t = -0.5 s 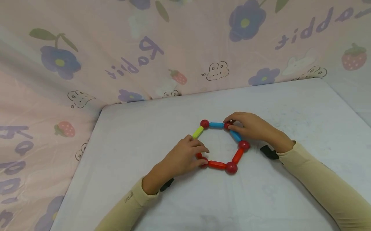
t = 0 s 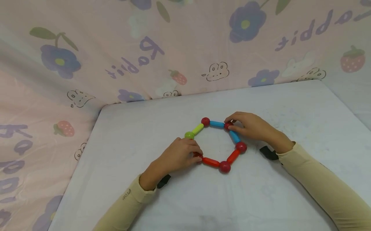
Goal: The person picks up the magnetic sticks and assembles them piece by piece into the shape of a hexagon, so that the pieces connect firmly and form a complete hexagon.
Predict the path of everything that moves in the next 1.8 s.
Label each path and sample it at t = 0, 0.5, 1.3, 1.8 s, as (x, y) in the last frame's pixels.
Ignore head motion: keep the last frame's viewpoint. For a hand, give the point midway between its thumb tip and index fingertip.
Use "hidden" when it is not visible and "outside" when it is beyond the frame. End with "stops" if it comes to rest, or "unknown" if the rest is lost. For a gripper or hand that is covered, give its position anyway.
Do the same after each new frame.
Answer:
hexagon of colorful magnetic sticks and balls: (214, 143) (210, 138) (207, 135) (206, 136)
left hand: (203, 161) (193, 148) (187, 141) (186, 140)

